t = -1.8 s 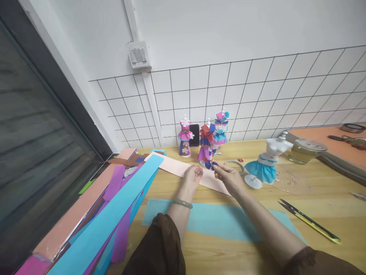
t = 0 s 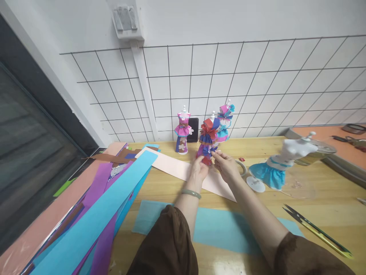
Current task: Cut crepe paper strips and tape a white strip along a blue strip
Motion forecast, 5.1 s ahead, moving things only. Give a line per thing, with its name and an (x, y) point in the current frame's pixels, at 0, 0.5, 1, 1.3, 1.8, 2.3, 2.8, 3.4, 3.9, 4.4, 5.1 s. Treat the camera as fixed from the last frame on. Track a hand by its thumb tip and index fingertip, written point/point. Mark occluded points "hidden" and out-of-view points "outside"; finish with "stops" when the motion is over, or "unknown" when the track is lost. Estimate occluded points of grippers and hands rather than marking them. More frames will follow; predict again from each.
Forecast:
left hand: (205, 155)/(203, 150) (208, 158)/(202, 150) (206, 155)/(203, 150) (206, 153)/(201, 149) (205, 153)/(200, 149) (205, 152)/(199, 149) (204, 152)/(200, 149) (202, 151)/(200, 149) (194, 150)/(201, 149) (194, 151)/(202, 148) (197, 152)/(202, 149)
right hand: (213, 153)/(213, 154) (209, 153)/(210, 155) (209, 152)/(210, 153) (209, 152)/(209, 154) (209, 152)/(208, 155) (207, 152)/(206, 152) stops

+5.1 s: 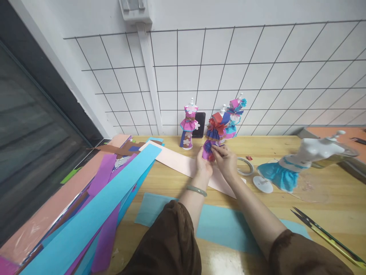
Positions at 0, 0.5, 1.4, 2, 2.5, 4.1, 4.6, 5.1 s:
left hand: (203, 148)/(208, 145) (208, 148)/(208, 145) (206, 148)/(207, 145) (204, 148)/(207, 145) (199, 148)/(208, 147) outside unknown
right hand: (214, 150)/(211, 146) (215, 151)/(211, 145) (215, 150)/(212, 146) (214, 150)/(212, 146) (220, 146)/(217, 143) (286, 255)/(271, 241) (287, 254)/(271, 242) (286, 268)/(271, 247)

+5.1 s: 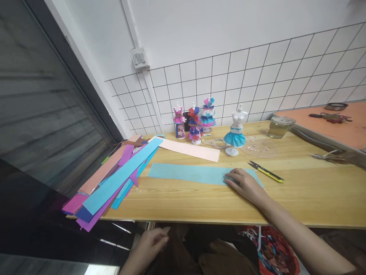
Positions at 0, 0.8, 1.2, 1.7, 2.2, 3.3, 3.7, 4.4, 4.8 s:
light blue crepe paper strip: (201, 174) (205, 173) (202, 172) (200, 170) (200, 169) (201, 172) (202, 171) (197, 172) (194, 166)
left hand: (166, 237)/(167, 244) (206, 183)/(204, 168) (204, 185)/(203, 168) (192, 173)/(197, 174) (180, 167)/(182, 167) (190, 170)/(188, 165) (190, 171)/(190, 164) (190, 174)/(189, 166) (189, 165)/(187, 169)
right hand: (228, 181)/(224, 177) (227, 183)/(219, 178) (236, 178)/(229, 174) (241, 179)/(236, 175) (248, 176)/(246, 176) (251, 169)/(247, 174) (243, 174)/(240, 167) (205, 169)/(204, 168) (198, 161)/(199, 163)

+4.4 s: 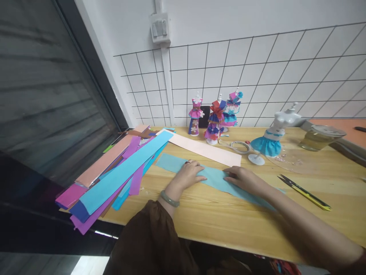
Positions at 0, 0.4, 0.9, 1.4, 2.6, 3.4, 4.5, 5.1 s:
light blue crepe paper strip: (213, 178) (210, 171) (207, 155) (206, 163) (200, 175) (204, 165) (215, 179) (215, 179)
left hand: (207, 180)/(206, 170) (212, 172)/(206, 175) (203, 158)/(212, 163) (185, 153)/(185, 152) (191, 156)/(192, 154) (185, 157)/(188, 155) (207, 177)/(209, 172) (201, 160)/(200, 156)
right hand: (227, 178)/(224, 175) (219, 167)/(219, 169) (217, 160)/(217, 163) (220, 167)/(219, 169) (211, 182)/(207, 168) (227, 174)/(225, 163) unknown

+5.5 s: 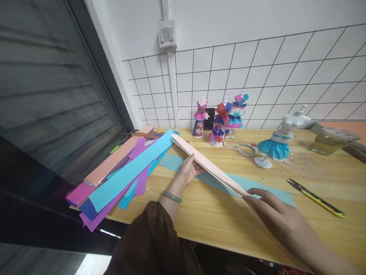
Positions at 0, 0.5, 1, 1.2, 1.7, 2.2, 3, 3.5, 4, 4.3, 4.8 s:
pale pink folded crepe paper sheet: (209, 166) (213, 172) (227, 174) (230, 173) (218, 163) (216, 181) (222, 187) stops
left hand: (195, 154)/(200, 158) (202, 159)/(203, 161) (201, 159)/(201, 161) (200, 157)/(198, 162) (206, 162)/(204, 168) (207, 189)/(208, 196) (208, 207)/(208, 210) (216, 215)/(215, 216) (218, 213)/(218, 218) stops
right hand: (265, 209)/(244, 199) (258, 211)/(242, 202) (271, 187)/(260, 184) (272, 180)/(267, 173) (263, 169)/(256, 164) (246, 205)/(239, 190) (284, 237)/(267, 221) (292, 245)/(280, 236) (297, 242)/(289, 237) (300, 240)/(292, 234) (303, 239)/(297, 235)

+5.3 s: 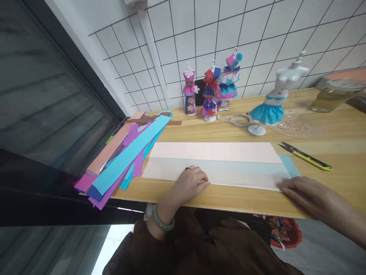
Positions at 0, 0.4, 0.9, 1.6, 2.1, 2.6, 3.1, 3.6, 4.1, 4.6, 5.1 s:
pale pink folded crepe paper sheet: (210, 162) (211, 161) (211, 160) (211, 160) (210, 160) (210, 159) (213, 162) (209, 162) (211, 150) (202, 145) (192, 138)
yellow and black thread snips: (305, 156) (305, 156) (299, 151) (330, 173) (336, 197) (334, 187) (251, 144) (216, 145) (219, 127) (194, 108) (195, 99)
left hand: (209, 184)/(208, 183) (208, 193)/(210, 190) (244, 206)/(246, 191) (271, 218)/(272, 206) (275, 198)/(273, 193) (272, 187)/(273, 190) (272, 195)/(268, 197) (268, 197)/(266, 198) (253, 191)/(256, 186) (191, 171)/(191, 167) (198, 164)/(197, 154)
right hand: (286, 195)/(280, 190) (303, 196)/(292, 191) (301, 162)/(295, 152) (336, 177)/(327, 171) (335, 203)/(327, 195) (329, 199)/(312, 179) (249, 146)/(242, 144) (215, 148)/(213, 146) (216, 132)/(216, 132) (188, 119)/(186, 117) (190, 107)/(185, 100)

